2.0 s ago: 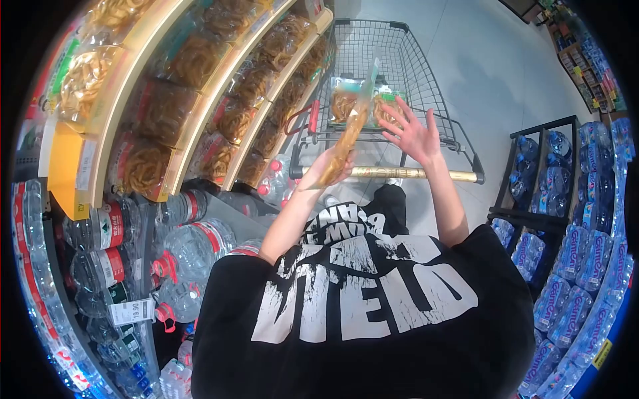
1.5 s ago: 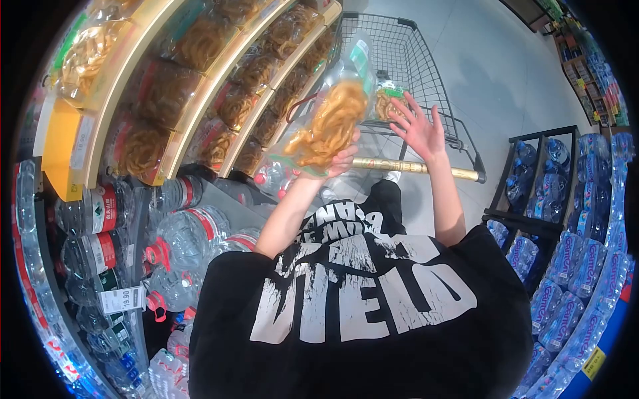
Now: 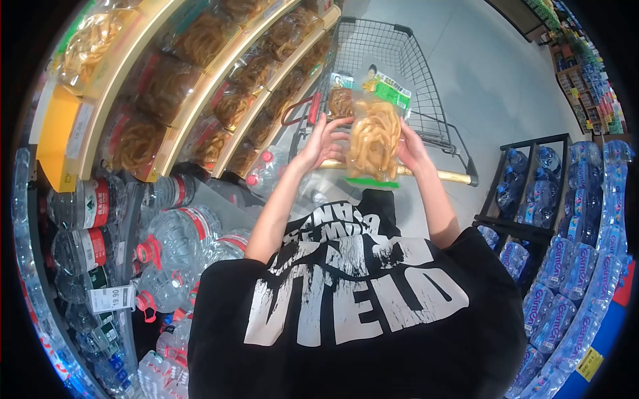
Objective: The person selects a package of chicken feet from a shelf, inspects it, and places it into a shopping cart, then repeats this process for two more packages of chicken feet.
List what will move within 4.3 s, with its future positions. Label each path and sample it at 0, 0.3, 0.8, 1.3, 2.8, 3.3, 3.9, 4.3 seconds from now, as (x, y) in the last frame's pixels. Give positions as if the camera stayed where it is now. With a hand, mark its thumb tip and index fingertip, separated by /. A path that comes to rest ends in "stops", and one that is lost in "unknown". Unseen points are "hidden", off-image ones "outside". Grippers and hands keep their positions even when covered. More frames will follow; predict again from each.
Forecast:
green-label chicken feet package: (377, 132) (424, 147) (434, 155) (372, 143) (314, 116) (371, 140) (407, 125) (427, 86)
left hand: (324, 113)/(350, 122) (324, 112)/(351, 123) (332, 117)/(352, 131) (333, 120)/(350, 128) (312, 119)/(325, 120) (344, 129)/(352, 129) (329, 113)/(349, 127) (352, 128)/(349, 147)
right hand: (402, 118)/(384, 117) (391, 124)/(399, 138) (400, 136)/(408, 151) (408, 130)/(398, 131) (423, 131)/(396, 131) (407, 134)/(394, 129) (428, 125)/(421, 115) (438, 84)/(446, 82)

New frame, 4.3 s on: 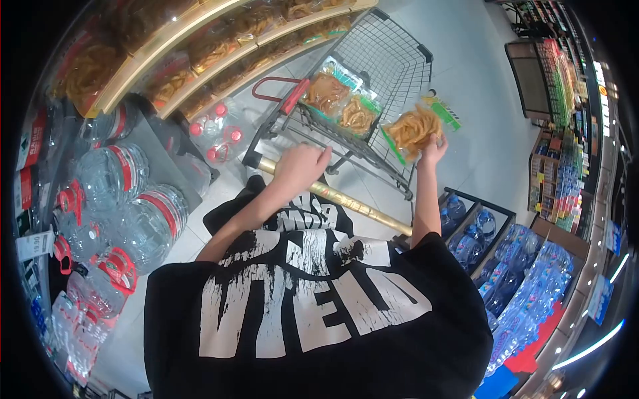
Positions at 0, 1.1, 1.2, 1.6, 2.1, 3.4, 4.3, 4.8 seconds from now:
green-label chicken feet package: (419, 128) (363, 117) (365, 116) (368, 111) (373, 113) stops
wire shopping cart with gold handle: (359, 105) (380, 95) (380, 95) (382, 95) (379, 93) (378, 99) (379, 106) (385, 109)
left hand: (330, 149)/(315, 163) (324, 151)/(318, 156) (327, 152)/(321, 158) (336, 154)/(328, 159) (349, 150)/(341, 152) unknown
right hand: (431, 133)/(439, 133) (371, 121)/(382, 120) (370, 122)/(384, 120) (372, 122)/(382, 121) (325, 93)/(317, 77) (268, 154)/(265, 150) (269, 160)/(265, 156) (271, 159)/(266, 155)

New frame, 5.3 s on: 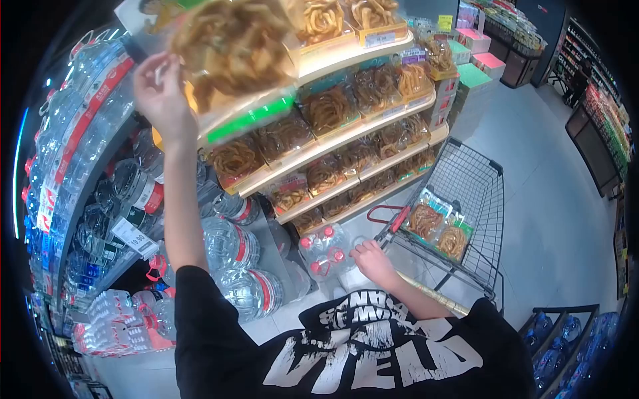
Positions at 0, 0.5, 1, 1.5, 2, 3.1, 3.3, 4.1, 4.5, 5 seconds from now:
green-label chicken feet package: (232, 55) (409, 222) (458, 232) (459, 234) (457, 237) (461, 236) (461, 234) (462, 234) (464, 235) (452, 240)
wire shopping cart with gold handle: (449, 224) (459, 238) stops
left hand: (177, 57)/(166, 56) (382, 206)/(375, 198) (451, 206)/(451, 204) (449, 213)/(452, 217) (446, 213)/(451, 219) (439, 213)/(444, 218) (445, 212)/(452, 218) (449, 207)/(455, 212) (445, 210)/(447, 215) (446, 217)/(448, 226)
right hand: (358, 260)/(355, 257) (450, 221)/(426, 213) (484, 222)/(475, 219) (488, 221)/(476, 221) (486, 224)/(476, 237) (492, 224)/(484, 236) (491, 224)/(483, 235) (495, 223)/(482, 225) (498, 222)/(483, 228) (508, 223)/(481, 232)

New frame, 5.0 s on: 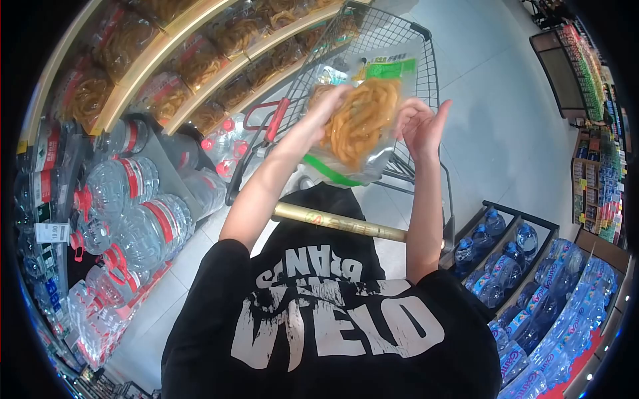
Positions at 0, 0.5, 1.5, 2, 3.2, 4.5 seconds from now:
green-label chicken feet package: (361, 118) (317, 105) (374, 105) (373, 105) (397, 98) (378, 102)
left hand: (344, 86)/(353, 99) (343, 87)/(376, 122) (340, 88)/(348, 97) (334, 79)/(341, 82) (365, 151)/(352, 153) (351, 133)/(350, 133)
right hand: (450, 100)/(401, 108) (457, 102)/(423, 107) (428, 99)/(395, 89) (410, 101)/(402, 94) (421, 100)/(416, 96) (337, 110)/(336, 101)

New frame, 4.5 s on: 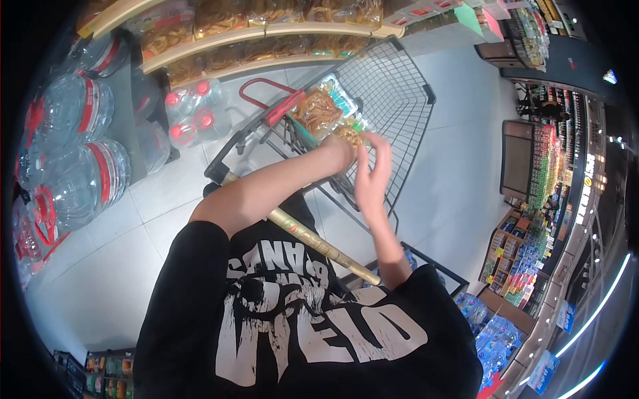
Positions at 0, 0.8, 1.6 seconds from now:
wire shopping cart with gold handle: (349, 135) (391, 136) (399, 114)
left hand: (342, 163)/(339, 161) (260, 22)/(252, 35) unknown
right hand: (359, 150)/(361, 140) (284, 191)/(307, 187) (289, 161)/(315, 162)

